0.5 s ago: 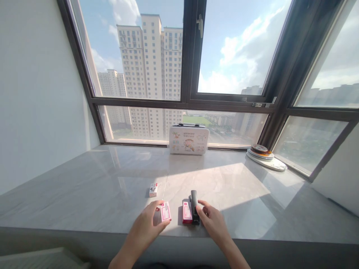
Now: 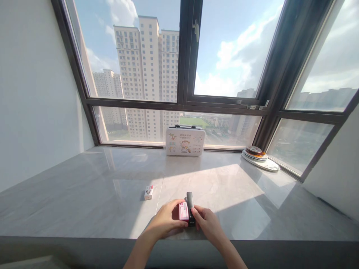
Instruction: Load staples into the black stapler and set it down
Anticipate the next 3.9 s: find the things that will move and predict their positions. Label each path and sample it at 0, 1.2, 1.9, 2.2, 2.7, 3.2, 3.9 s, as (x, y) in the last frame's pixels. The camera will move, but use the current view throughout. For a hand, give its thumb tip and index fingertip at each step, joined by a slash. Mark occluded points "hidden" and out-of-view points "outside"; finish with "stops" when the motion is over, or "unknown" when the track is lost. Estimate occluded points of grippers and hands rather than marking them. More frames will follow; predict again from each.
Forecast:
black stapler: (191, 208) (189, 208) (194, 205) (218, 202) (240, 199) stops
pink staple box: hidden (182, 223) (187, 221) (212, 215) (233, 210) stops
pink staple box: hidden (182, 220) (187, 218) (212, 212) (233, 207) stops
pink staple box: (183, 211) (181, 211) (187, 210) (212, 205) (234, 202) stops
small white patterned box: (149, 192) (179, 196) (185, 197) (206, 193) (228, 190) stops
left hand: (186, 226)/(186, 202) (178, 196)/(175, 208) (185, 195)/(182, 209) (207, 192)/(206, 200) (227, 189)/(227, 196) (192, 189)/(195, 189) (178, 195)/(179, 185)
right hand: (193, 207)/(189, 216) (186, 227)/(187, 214) (192, 227)/(193, 216) (216, 219)/(216, 212) (239, 215)/(235, 206) (241, 212)/(240, 203) (191, 209)/(194, 195)

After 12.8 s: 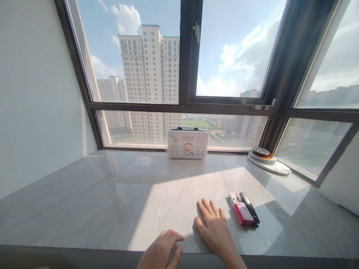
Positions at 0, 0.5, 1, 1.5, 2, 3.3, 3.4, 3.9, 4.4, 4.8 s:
black stapler: (250, 209) (250, 209) (216, 207) (199, 211) (212, 214) (202, 211) (195, 210) (197, 212) (203, 212) (203, 212)
pink staple box: (245, 222) (245, 222) (210, 222) (193, 218) (176, 215) (185, 231) (187, 231) (185, 232) (187, 230) (191, 228)
pink staple box: (245, 218) (245, 218) (210, 218) (180, 214) (164, 201) stops
pink staple box: (245, 212) (245, 212) (209, 212) (179, 209) (157, 200) (149, 215) stops
small white patterned box: (234, 199) (234, 199) (205, 198) (181, 196) (184, 196) stops
right hand: (200, 218)/(199, 203) (247, 200)/(249, 193) (216, 205)/(212, 207) (202, 210)/(202, 208) (213, 213)/(211, 216) (203, 210)/(202, 202) (196, 207)/(194, 204) (210, 192)/(205, 195) (200, 221)/(201, 235) (204, 216)/(206, 222)

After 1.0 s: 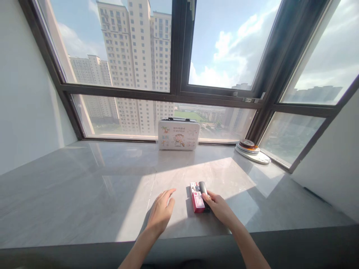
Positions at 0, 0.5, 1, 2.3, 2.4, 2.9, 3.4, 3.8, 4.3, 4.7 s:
black stapler: (205, 195) (189, 200) (200, 202) (191, 200) (185, 200) (187, 201) (192, 201) stops
pink staple box: (199, 209) (183, 207) (166, 205) (174, 219) (176, 220) (174, 220) (177, 219) (180, 216) (173, 218) (172, 219)
pink staple box: (199, 205) (170, 204) (153, 192) stops
pink staple box: (199, 200) (169, 199) (146, 192) (138, 206) stops
small white patterned box: (195, 188) (171, 187) (174, 187) stops
left hand: (173, 199)/(177, 191) (171, 206)/(170, 191) (148, 195)/(149, 188) (178, 226)/(180, 211) (181, 235)/(183, 212) (173, 229)/(177, 208) (174, 229)/(175, 216) (169, 226)/(171, 215) stops
right hand: (205, 194)/(201, 196) (192, 198)/(192, 197) (202, 201)/(200, 203) (192, 199)/(191, 191) (186, 197)/(183, 193) (200, 182)/(194, 184) (189, 209)/(190, 221) (193, 204)/(195, 210) (172, 202)/(173, 205) (174, 212)/(174, 215)

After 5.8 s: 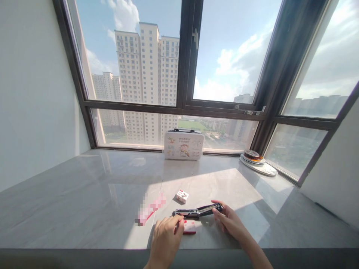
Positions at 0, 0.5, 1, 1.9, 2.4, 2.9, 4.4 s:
black stapler: (198, 211) (184, 211) (190, 209) (189, 210) (200, 205) (192, 210) (151, 208)
pink staple box: (189, 227) (189, 227) (171, 225) (157, 213) (177, 212) hidden hidden
pink staple box: (159, 203) (159, 203) (159, 203) (161, 199) (170, 197) (171, 197) (140, 197)
small white patterned box: (181, 197) (181, 197) (181, 197) (181, 197) (181, 197) (179, 198) (147, 198)
left hand: (181, 221)/(184, 221) (182, 222)/(183, 223) (172, 225)/(171, 227) (160, 216)/(164, 198) (179, 210)/(176, 198) (181, 208)/(177, 196) (143, 206)/(147, 195)
right hand: (215, 208)/(214, 205) (179, 214)/(182, 208) (188, 210)/(190, 207) (189, 209)/(190, 206) (196, 196)/(200, 199) (187, 200)/(192, 202) (154, 200)/(154, 204)

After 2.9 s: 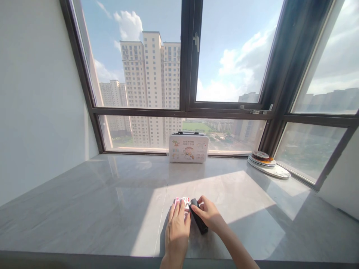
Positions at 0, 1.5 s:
black stapler: (199, 216) (157, 214)
pink staple box: (177, 202) (146, 201)
small white patterned box: (186, 203) (152, 202)
left hand: (187, 214)/(183, 201) (149, 212)/(153, 200)
right hand: (194, 205)/(199, 207) (159, 205)/(160, 209)

